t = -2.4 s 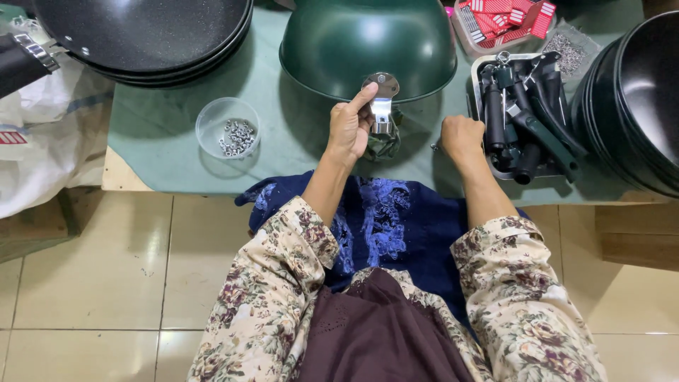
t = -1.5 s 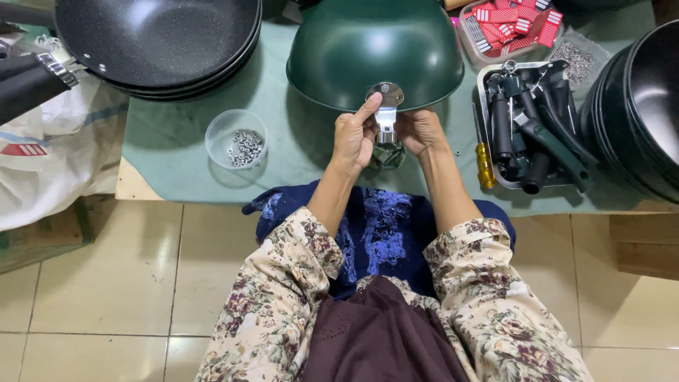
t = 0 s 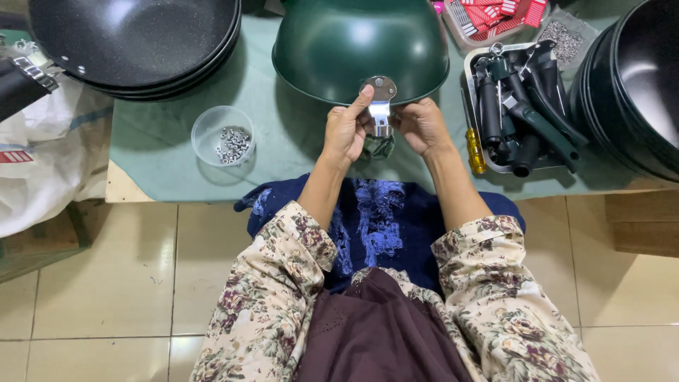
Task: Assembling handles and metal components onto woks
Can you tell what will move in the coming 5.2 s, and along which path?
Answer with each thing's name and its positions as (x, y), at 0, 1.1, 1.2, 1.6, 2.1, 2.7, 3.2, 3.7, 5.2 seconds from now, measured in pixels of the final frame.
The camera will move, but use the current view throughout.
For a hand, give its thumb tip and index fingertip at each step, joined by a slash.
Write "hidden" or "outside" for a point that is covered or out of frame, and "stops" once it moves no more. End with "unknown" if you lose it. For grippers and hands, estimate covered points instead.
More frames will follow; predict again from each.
left hand: (369, 91)/(366, 110) (366, 85)/(370, 99) (365, 87)/(369, 101) (367, 85)/(370, 95) (365, 88)/(367, 100) stops
right hand: (394, 110)/(396, 90) (438, 134)/(444, 128) (448, 119)/(447, 120) (425, 79)/(424, 68) (389, 84)/(385, 77) (382, 87)/(382, 78) (377, 87)/(386, 79) (375, 89)/(386, 73) (410, 86)/(390, 99)

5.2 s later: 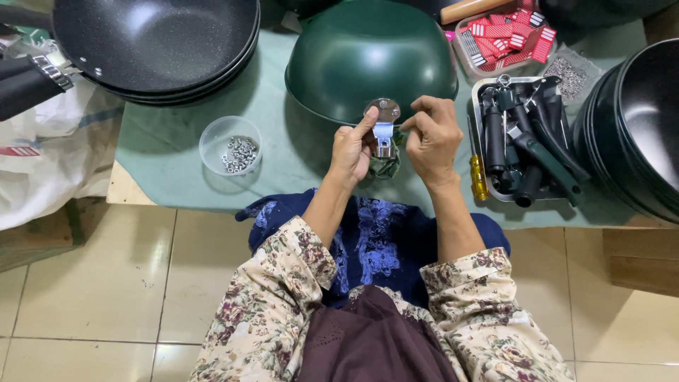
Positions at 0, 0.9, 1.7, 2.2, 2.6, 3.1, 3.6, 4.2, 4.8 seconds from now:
chrome handle bracket: (383, 126) (387, 127) (394, 128) (394, 118) stops
left hand: (376, 109)/(374, 128) (374, 114)/(381, 124) (380, 111)/(377, 123) (379, 111)/(375, 114) (377, 109)/(374, 109) (372, 108)/(370, 108) (374, 111)/(372, 112) stops
right hand: (423, 117)/(402, 129) (407, 113)/(412, 111) (430, 159)/(429, 157) (401, 125)/(400, 120) (393, 119)/(391, 111) (391, 119)/(390, 109) (390, 118)/(388, 108) (389, 115)/(383, 106) (405, 106)/(392, 103)

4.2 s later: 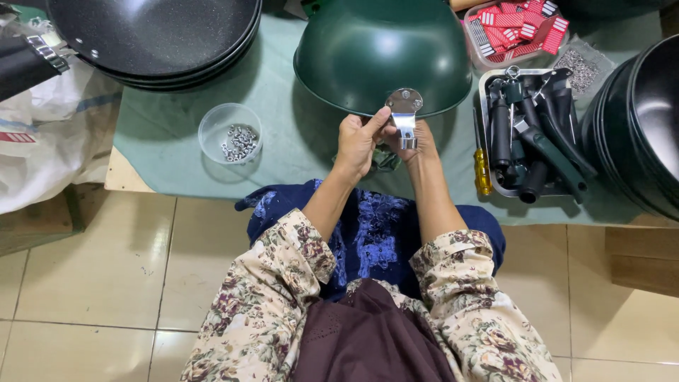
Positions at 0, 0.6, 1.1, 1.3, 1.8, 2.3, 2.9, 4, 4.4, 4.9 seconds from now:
small silver nut: hidden hidden hidden hidden (439, 145) (421, 96) hidden hidden hidden hidden
left hand: (388, 108)/(385, 109) (384, 106)/(382, 110) (385, 109)/(383, 114) (386, 111)/(382, 116) (384, 113)/(380, 119) (385, 114)/(384, 120) (385, 112)/(387, 116) (378, 110)/(382, 123) stops
right hand: (400, 111)/(394, 102) (417, 102)/(404, 98) (442, 152)/(440, 150) (438, 162)/(439, 156) (444, 149)/(441, 145) (429, 93)/(429, 79) (388, 106)/(388, 99) (385, 105)/(389, 101) (381, 109)/(393, 99) (382, 108)/(394, 99)

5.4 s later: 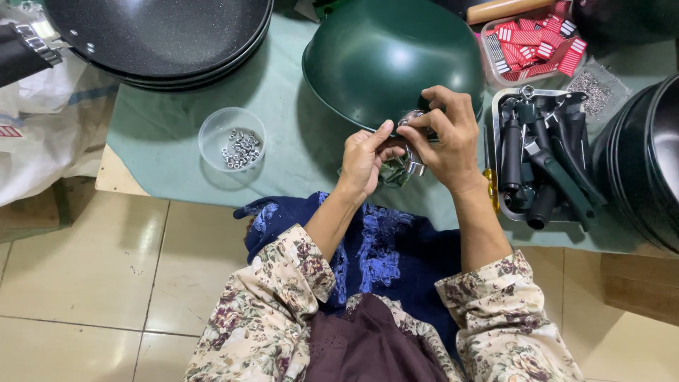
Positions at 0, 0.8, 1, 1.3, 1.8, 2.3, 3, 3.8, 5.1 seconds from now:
green wok with black speckled interior: (393, 64) (392, 64) (390, 64) (390, 64) (392, 66) (392, 66) (392, 67) (398, 69) (416, 73)
chrome handle bracket: (413, 143) (414, 138) (413, 138) (412, 139) (414, 139) (414, 139) (413, 142) (417, 137) (390, 138)
small silver nut: hidden (401, 123) (400, 122) (401, 123) (402, 123) (402, 123) (400, 124) (402, 121) (376, 127)
left hand: (387, 123)/(390, 137) (386, 122)/(389, 135) (386, 120)/(389, 134) (385, 121)/(387, 134) (385, 120)/(388, 134) (385, 121)/(387, 134) (386, 122)/(389, 132) (387, 125)/(387, 140) (335, 116)/(342, 79)
right hand: (398, 123)/(411, 119) (438, 126)/(404, 117) (440, 126)/(408, 123) (439, 125)/(412, 133) (437, 124)/(410, 133) (430, 125)/(410, 135) (398, 122)/(404, 121) (488, 94)/(507, 89) (494, 104)/(500, 84)

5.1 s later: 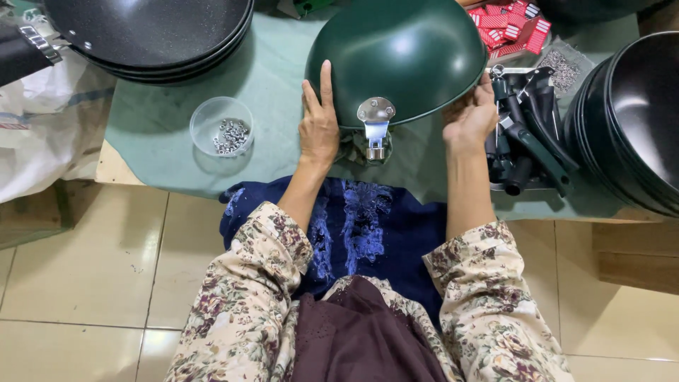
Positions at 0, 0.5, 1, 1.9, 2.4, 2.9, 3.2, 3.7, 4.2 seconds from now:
green wok with black speckled interior: (398, 59) (410, 57) (434, 47) (379, 54) (385, 72) stops
chrome handle bracket: (376, 125) (371, 120) (360, 111) (267, 64) (280, 66) (283, 57) (286, 57) stops
green cloth-wrapped support block: (367, 149) (380, 140) (449, 103) hidden hidden hidden hidden hidden hidden
small silver nut: (363, 116) (363, 109) (359, 101) hidden hidden hidden hidden hidden hidden
left hand: (322, 107)/(326, 69) (332, 113)/(332, 63) (364, 113)/(340, 59) (330, 116)/(314, 102) (329, 123)/(319, 114) (325, 117)/(316, 105) (322, 97)/(307, 56) (422, 122)/(435, 114) (507, 138)/(518, 125)
right hand: (477, 87)/(482, 67) (370, 148)/(363, 125) (454, 106)/(457, 89) (460, 108)/(456, 99) (470, 99)/(474, 86) (474, 104)/(474, 97) (472, 110)/(474, 102) (537, 123)/(531, 117) (523, 129)/(518, 126)

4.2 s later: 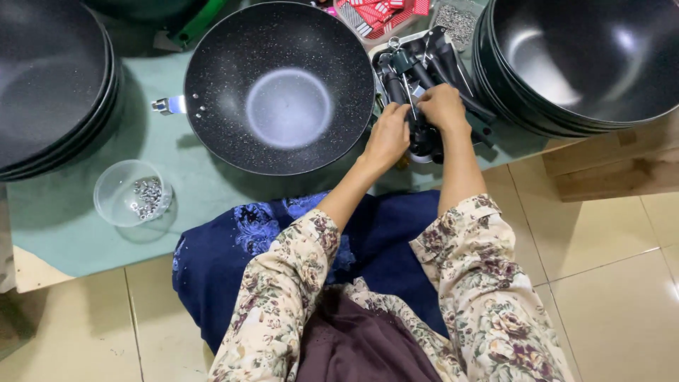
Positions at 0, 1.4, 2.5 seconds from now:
yellow-handled screwdriver: (402, 159) (402, 159) (381, 166)
left hand: (405, 124)/(410, 107) (393, 123)/(399, 101) (389, 178)/(373, 165)
right hand: (424, 105)/(420, 103) (435, 93)/(432, 98) (383, 168)/(385, 167)

